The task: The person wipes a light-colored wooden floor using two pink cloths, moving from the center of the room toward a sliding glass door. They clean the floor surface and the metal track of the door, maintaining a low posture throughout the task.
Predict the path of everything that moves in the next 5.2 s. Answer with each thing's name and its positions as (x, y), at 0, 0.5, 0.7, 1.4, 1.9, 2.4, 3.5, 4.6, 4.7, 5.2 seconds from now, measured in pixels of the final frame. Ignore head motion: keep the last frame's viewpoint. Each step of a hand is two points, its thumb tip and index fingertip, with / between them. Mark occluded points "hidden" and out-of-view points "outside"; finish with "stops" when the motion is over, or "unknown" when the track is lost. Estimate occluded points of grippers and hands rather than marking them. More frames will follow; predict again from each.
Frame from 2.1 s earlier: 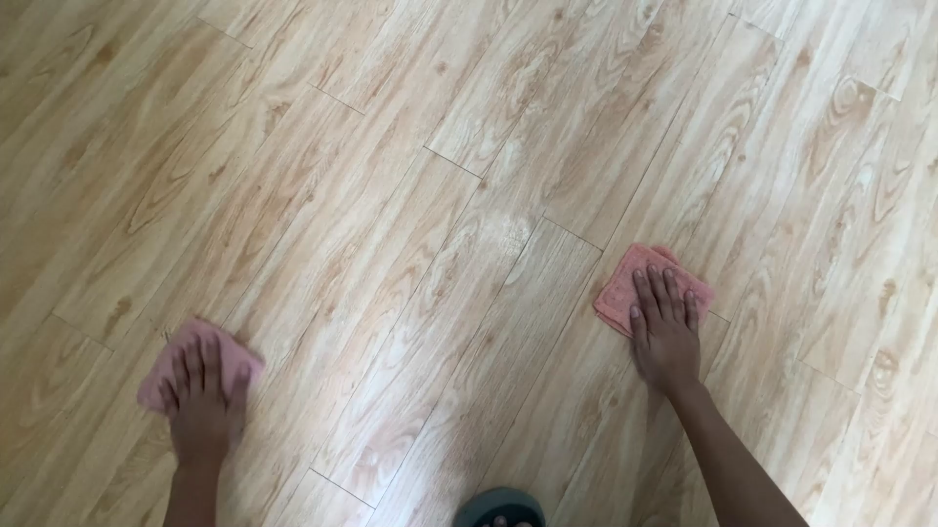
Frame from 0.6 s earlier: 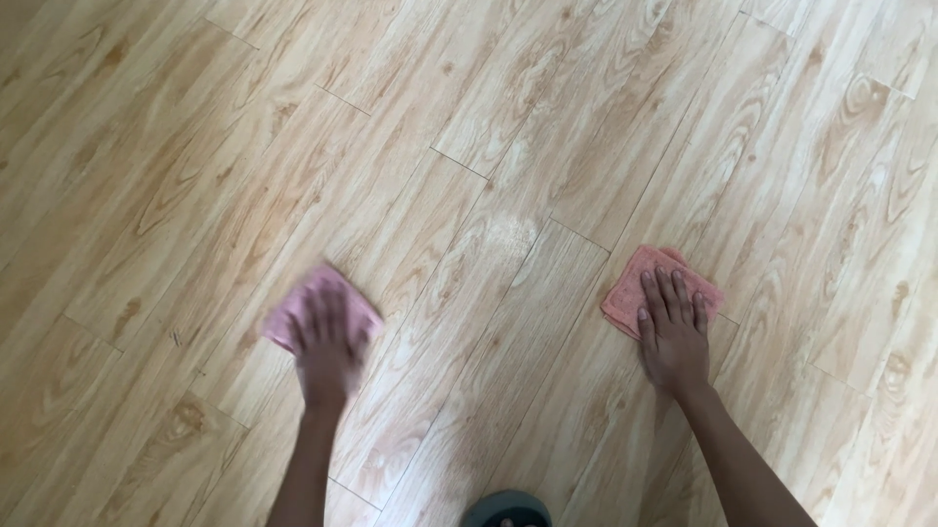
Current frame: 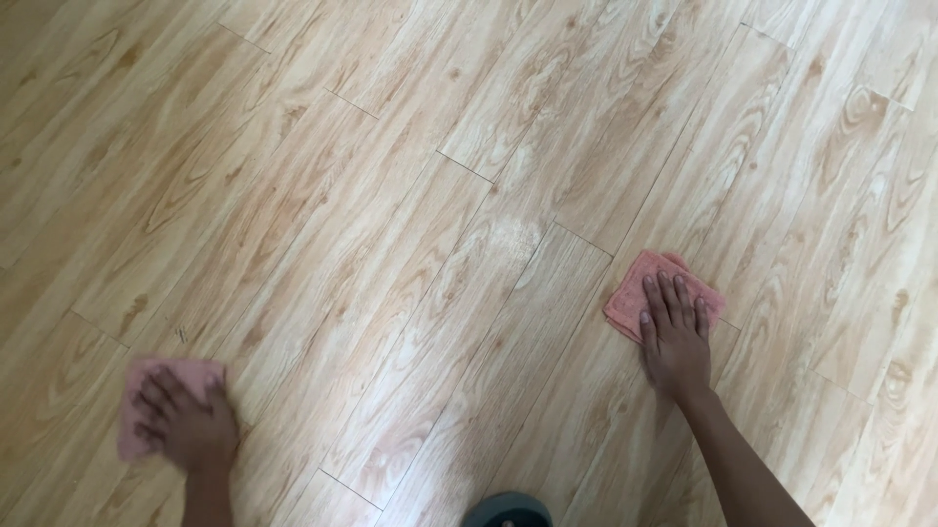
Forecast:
mauve pink cloth: (170, 407) (259, 455) (205, 408) (298, 362) (163, 394) (264, 455) (297, 439) (227, 366) (232, 367) (270, 476)
salmon pink cloth: (664, 299) (662, 300) (663, 297) (663, 300) (666, 301) (664, 304) (682, 326) (391, 354) (401, 365) (395, 366)
left hand: (207, 378)/(150, 371) (287, 493)/(290, 440) (247, 437)/(231, 383) (334, 382)/(325, 334) (201, 363)/(146, 356) (311, 474)/(282, 426) (354, 423)/(306, 401) (260, 358)/(244, 327) (268, 357)/(249, 329) (315, 478)/(289, 445)
right hand: (647, 316)/(650, 279) (646, 317)/(650, 280) (647, 314)/(649, 277) (647, 316)/(650, 280) (649, 316)/(651, 279) (645, 319)/(650, 282) (670, 349)/(660, 308) (381, 385)/(365, 347) (398, 393)/(370, 360) (417, 387)/(361, 374)

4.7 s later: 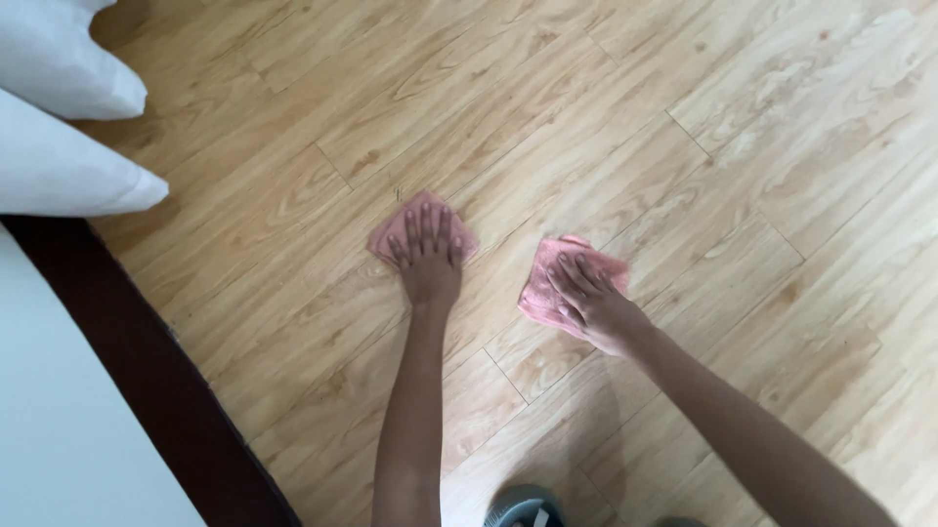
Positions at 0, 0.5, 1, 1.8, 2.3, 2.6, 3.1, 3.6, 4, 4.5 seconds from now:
mauve pink cloth: (424, 236) (426, 340) (318, 292) (280, 366) (333, 476) (260, 389) (309, 459) (241, 371) (208, 320) (331, 499)
left hand: (459, 238)/(447, 209) (460, 357)/(450, 320) (345, 273)/(310, 257) (308, 346)/(268, 330) (367, 466)/(329, 442) (289, 372)/(249, 355) (342, 446)/(297, 430) (267, 358)/(226, 344) (234, 305)/(195, 294) (359, 483)/(317, 473)
right hand: (560, 310)/(545, 272) (580, 310)/(547, 277) (571, 298)/(548, 273) stops

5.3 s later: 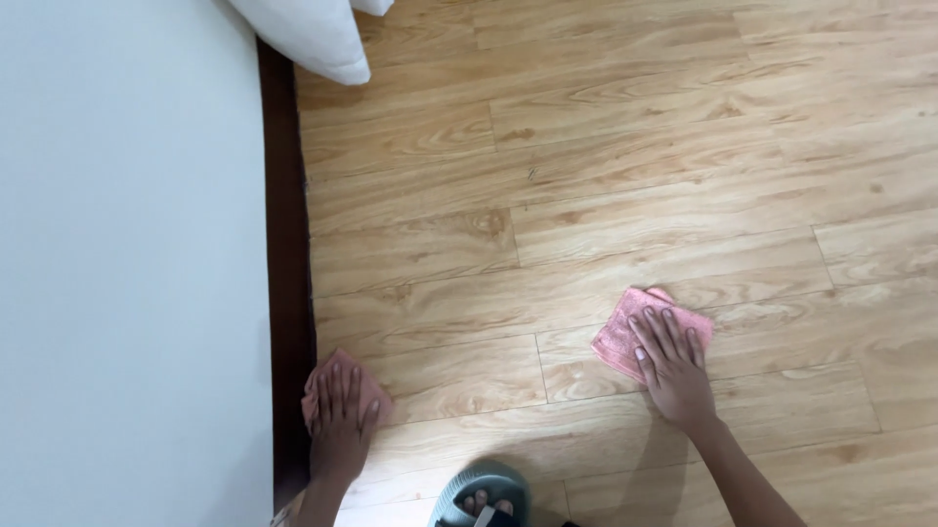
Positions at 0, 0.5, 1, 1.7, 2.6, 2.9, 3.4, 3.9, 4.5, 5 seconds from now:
mauve pink cloth: (344, 395) (337, 293) (331, 254) (337, 328) (410, 326) (342, 264) (399, 294) (403, 295) (343, 315) (361, 288)
salmon pink cloth: (651, 335) (650, 337) (646, 330) (647, 334) (653, 308) (639, 320) (649, 275) (619, 341) (646, 329) (593, 279)
left hand: (374, 408)/(354, 370) (364, 295)/(344, 266) (358, 254)/(335, 227) (367, 331)/(343, 299) (446, 353)/(441, 311) (376, 270)/(356, 239) (439, 313)/(422, 278) (434, 322)/(427, 280) (378, 322)/(352, 287) (405, 291)/(377, 259)
right hand: (639, 355)/(633, 320) (642, 358)/(633, 321) (640, 352)/(631, 316) (638, 353)/(633, 318) (635, 323)/(636, 289) (621, 342)/(617, 310) (625, 297)/(625, 276) (605, 362)/(605, 321) (633, 351)/(632, 313) (573, 322)/(569, 296)

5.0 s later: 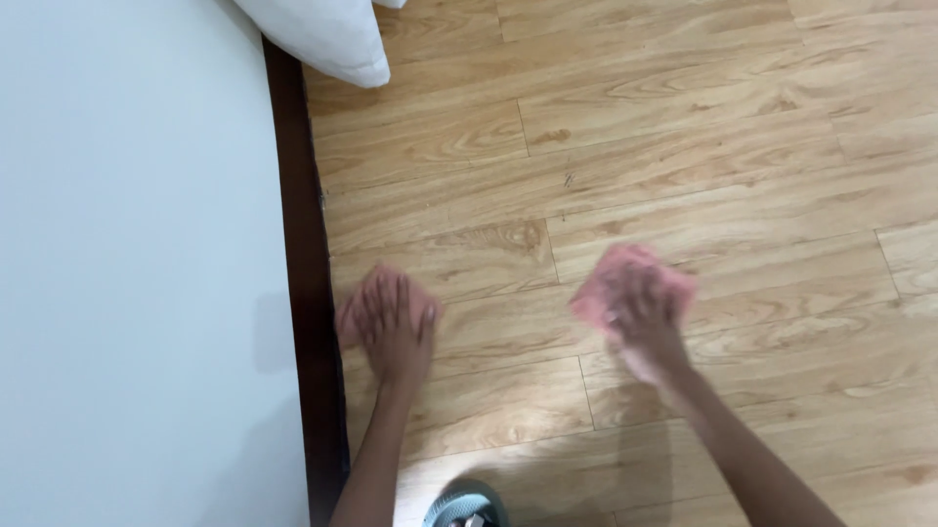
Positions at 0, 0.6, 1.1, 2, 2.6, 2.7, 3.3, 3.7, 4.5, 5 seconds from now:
mauve pink cloth: (387, 310) (580, 310) (654, 308) (655, 293) (656, 288) (649, 268) (589, 208) (592, 216) stops
salmon pink cloth: (633, 291) (548, 405) (373, 308) (375, 260) (378, 231) (365, 224) (393, 414) (380, 395) (389, 381) (366, 307)
left hand: (433, 311)/(402, 278) (594, 437)/(611, 392) (422, 283)/(370, 269) (419, 252)/(398, 225) (422, 233)/(410, 203) (410, 225)/(394, 194) (435, 392)/(373, 395) (413, 355)/(351, 367) (435, 362)/(388, 347) (401, 280)/(350, 274)
right hand: (612, 338)/(607, 310) (601, 337)/(586, 303) (639, 349)/(631, 311) (639, 332)/(632, 293) (622, 302)/(618, 272) (620, 299)/(617, 260) (571, 236)/(565, 200) (575, 244)/(570, 211) stops

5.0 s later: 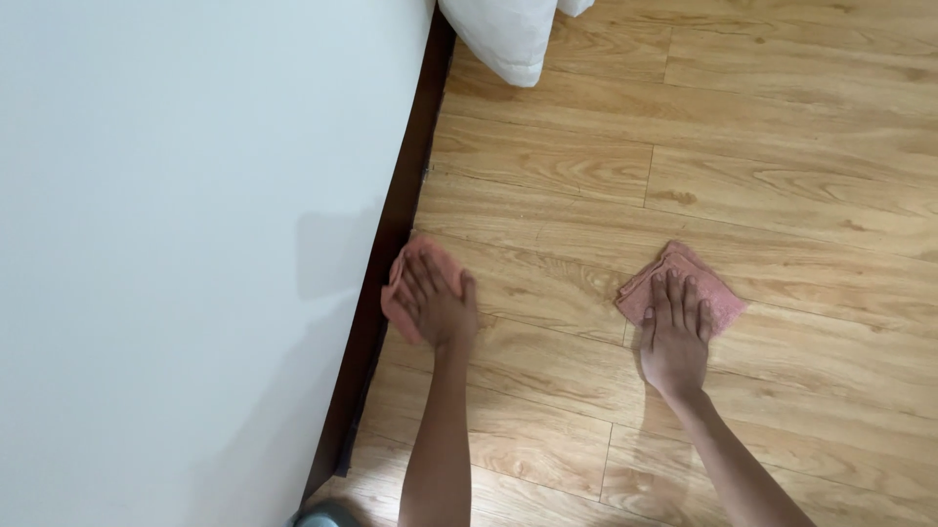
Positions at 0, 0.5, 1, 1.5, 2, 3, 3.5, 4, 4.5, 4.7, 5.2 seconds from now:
mauve pink cloth: (679, 293) (682, 297) (678, 293) (688, 319) (710, 308) (615, 361) (728, 351) (744, 310) stops
salmon pink cloth: (425, 288) (428, 413) (394, 401) (522, 331) (436, 332) (502, 311) (498, 364) (450, 299) (506, 328) (473, 334) (500, 287)
left hand: (466, 276)/(423, 253) (462, 418)/(451, 405) (417, 355)/(367, 379) (565, 352)/(562, 311) (475, 321)/(429, 298) (538, 318)/(524, 279) (537, 376)/(519, 335) (479, 328)/(477, 284) (542, 348)/(533, 303) (494, 353)/(499, 310) (536, 289)/(515, 252)
right hand: (650, 313)/(657, 279) (653, 315)/(663, 281) (648, 314)/(658, 279) (661, 348)/(663, 316) (670, 317)/(692, 276) (588, 374)/(583, 329) (700, 367)/(704, 324) (705, 312)/(724, 277) stops

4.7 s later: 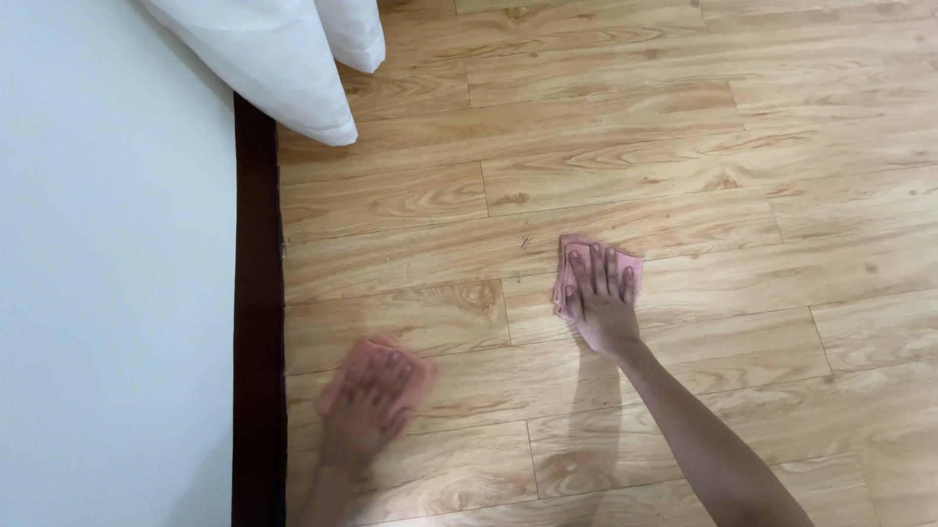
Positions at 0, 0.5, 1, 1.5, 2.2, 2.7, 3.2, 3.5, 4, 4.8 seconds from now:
mauve pink cloth: (596, 280) (597, 278) (598, 276) (595, 291) (592, 325) (590, 324) (591, 326) (590, 324) (590, 321) (474, 454)
salmon pink cloth: (375, 385) (386, 331) (361, 387) (389, 368) (351, 354) (332, 385) (432, 381) (332, 359) (432, 373) (423, 331)
left hand: (402, 395)/(393, 353) (421, 321)/(389, 293) (395, 404)/(391, 358) (429, 370)/(399, 334) (381, 330)/(356, 313) (357, 358)/(329, 339) (472, 396)/(468, 356) (370, 347)/(352, 318) (465, 394)/(469, 357) (405, 356)/(410, 323)
right hand: (569, 289)/(574, 256) (568, 289)/(574, 256) (573, 288)/(579, 252) (569, 304)/(579, 264) (566, 341)/(567, 303) (565, 341)/(567, 300) (563, 342)/(566, 302) (562, 340)/(563, 302) (568, 341)/(567, 299) (479, 446)/(463, 443)

